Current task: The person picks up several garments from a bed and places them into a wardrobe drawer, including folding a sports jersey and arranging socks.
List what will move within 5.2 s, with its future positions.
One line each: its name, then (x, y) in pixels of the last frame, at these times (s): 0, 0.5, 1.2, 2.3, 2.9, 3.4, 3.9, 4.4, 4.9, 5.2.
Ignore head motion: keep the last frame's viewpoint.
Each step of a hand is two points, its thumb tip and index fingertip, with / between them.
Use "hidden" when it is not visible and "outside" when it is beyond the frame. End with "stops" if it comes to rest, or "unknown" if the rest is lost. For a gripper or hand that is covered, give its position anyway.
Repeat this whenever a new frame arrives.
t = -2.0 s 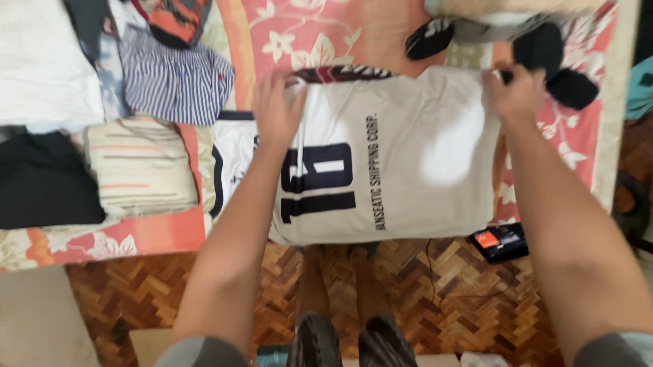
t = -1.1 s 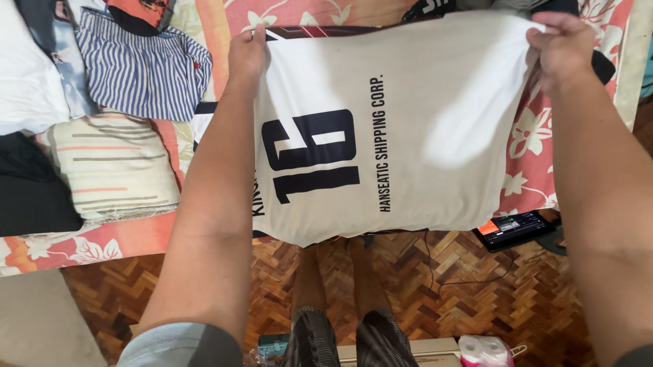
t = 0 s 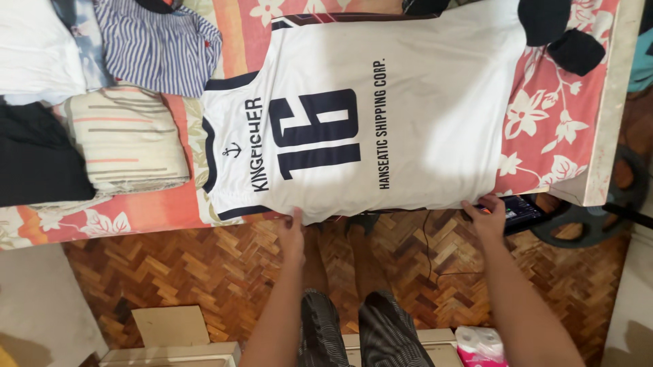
white sports jersey with navy trim: (361, 115) (358, 116) (363, 116) (362, 102) (363, 102) (360, 104) (363, 103) (360, 103) stops
left hand: (297, 209)/(298, 216) (299, 214)/(301, 218) (313, 219)/(310, 218) (285, 163)/(287, 162) (255, 195)/(247, 184) (256, 192)/(250, 185) (258, 191)/(252, 186) (232, 200)/(219, 190) (221, 199)/(221, 197) (218, 192)/(213, 193)
right hand: (467, 200)/(483, 196) (464, 205)/(477, 196) (498, 210)/(498, 211) (511, 127)/(516, 121) (503, 156)/(510, 151) (487, 169)/(496, 165) (513, 172)/(517, 168) (464, 141)/(465, 139) (315, 140)/(321, 133) (312, 134)/(320, 130)

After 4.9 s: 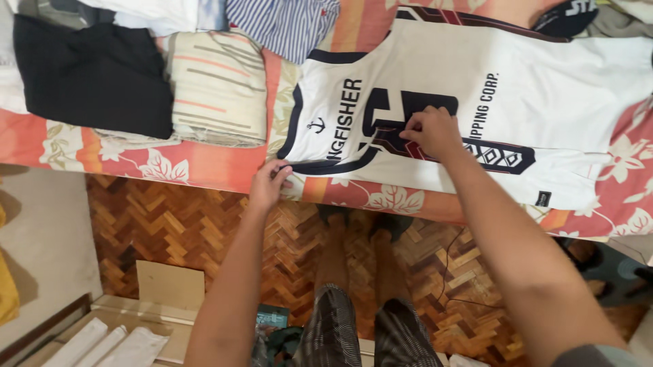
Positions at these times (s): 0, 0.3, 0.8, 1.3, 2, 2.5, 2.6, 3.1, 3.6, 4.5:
white sports jersey with navy trim: (454, 110) (452, 110) (454, 108) (455, 105) (458, 106) (461, 106) (464, 104) (460, 134) (454, 134) (448, 133)
left hand: (291, 171)/(289, 168) (290, 162)/(283, 162) (290, 152)/(279, 155) (296, 146)/(280, 142) (412, 12)/(399, 5) (398, 3)/(392, 1) (400, 7)/(392, 4) (374, 122)/(373, 112) (357, 105)/(359, 102) (296, 61)/(299, 65)
right hand: (405, 134)/(413, 129) (405, 128)/(412, 125) (408, 133)/(419, 123) (520, 151)/(522, 145) (599, 71)/(614, 49) (625, 55)/(641, 51) (650, 51)/outside (632, 159)/(630, 145) (601, 162)/(605, 149) (399, 130)/(401, 128)

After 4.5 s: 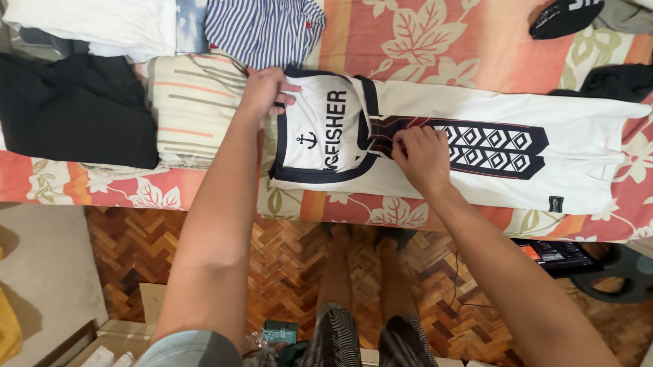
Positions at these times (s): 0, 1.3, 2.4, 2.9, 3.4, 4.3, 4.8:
white sports jersey with navy trim: (449, 145) (438, 145) (439, 146) (385, 141) (348, 138) stops
left hand: (283, 77)/(287, 82) (273, 83)/(269, 71) (403, 148)/(396, 134) (372, 127)/(368, 118) (280, 121)/(279, 110) (264, 72)/(259, 81) (306, 95)/(289, 74)
right hand: (396, 144)/(398, 143) (449, 138)/(458, 136) (576, 159)/(582, 142) (365, 156)/(388, 125) (300, 178)/(305, 145) (444, 90)/(443, 100) (427, 95)/(441, 78)

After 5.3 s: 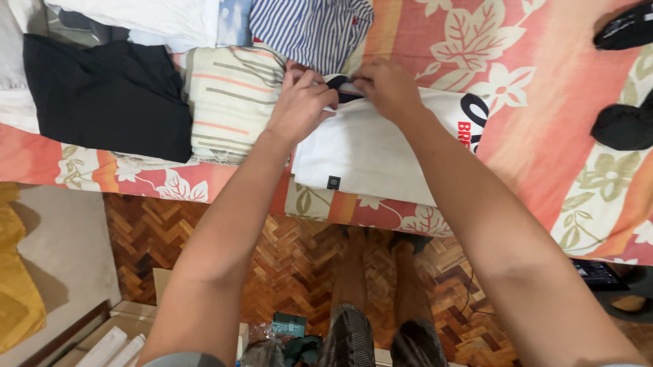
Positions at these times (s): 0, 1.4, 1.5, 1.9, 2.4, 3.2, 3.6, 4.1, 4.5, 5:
white sports jersey with navy trim: (384, 143) (387, 141) (386, 136) (450, 96) (426, 123) (431, 124) (426, 125) (389, 134) (602, 152) hidden
left hand: (332, 116)/(329, 107) (331, 92)/(312, 79) (331, 86)/(330, 83) (318, 139)/(320, 124) (314, 150)/(316, 144) (351, 122)/(331, 129) (348, 165)/(343, 170) (313, 153)/(317, 143) (369, 109)/(384, 81) unknown
right hand: (360, 78)/(358, 69) (466, 128)/(485, 101) (474, 122)/(482, 104) (575, 151)/(578, 152) (511, 187)/(500, 183) (416, 77)/(427, 52) (364, 83)/(372, 56) (414, 91)/(407, 65) outside unknown

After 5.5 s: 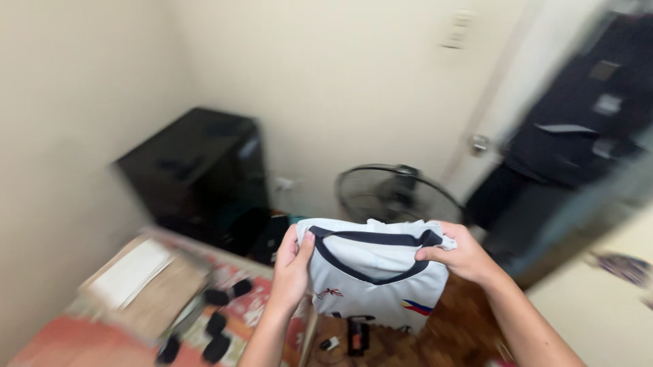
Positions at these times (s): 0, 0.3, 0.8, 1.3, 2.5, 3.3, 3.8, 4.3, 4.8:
white sports jersey with navy trim: (372, 273) (435, 272) (537, 331) outside outside outside outside outside outside
left hand: (311, 232)/(320, 229) (385, 225)/(395, 225) (510, 265)/(518, 274) outside outside outside outside outside outside
right hand: (416, 253)/(415, 240) (499, 292)/(492, 277) outside outside outside outside outside outside outside

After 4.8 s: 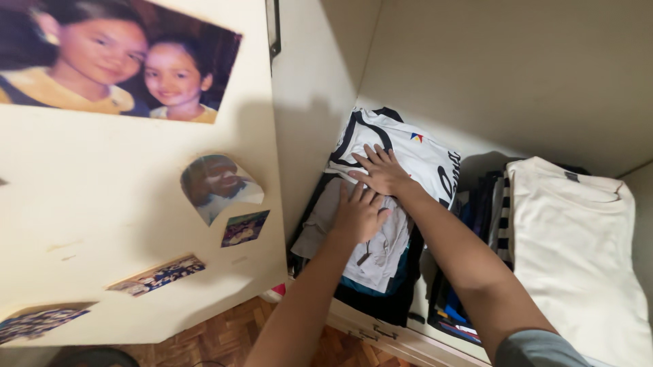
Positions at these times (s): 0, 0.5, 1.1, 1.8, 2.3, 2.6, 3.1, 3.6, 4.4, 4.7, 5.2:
left hand: (387, 212)/(381, 191) (413, 252)/(414, 252) outside outside unknown
right hand: (352, 176)/(355, 153) (415, 236)/(403, 216) outside unknown

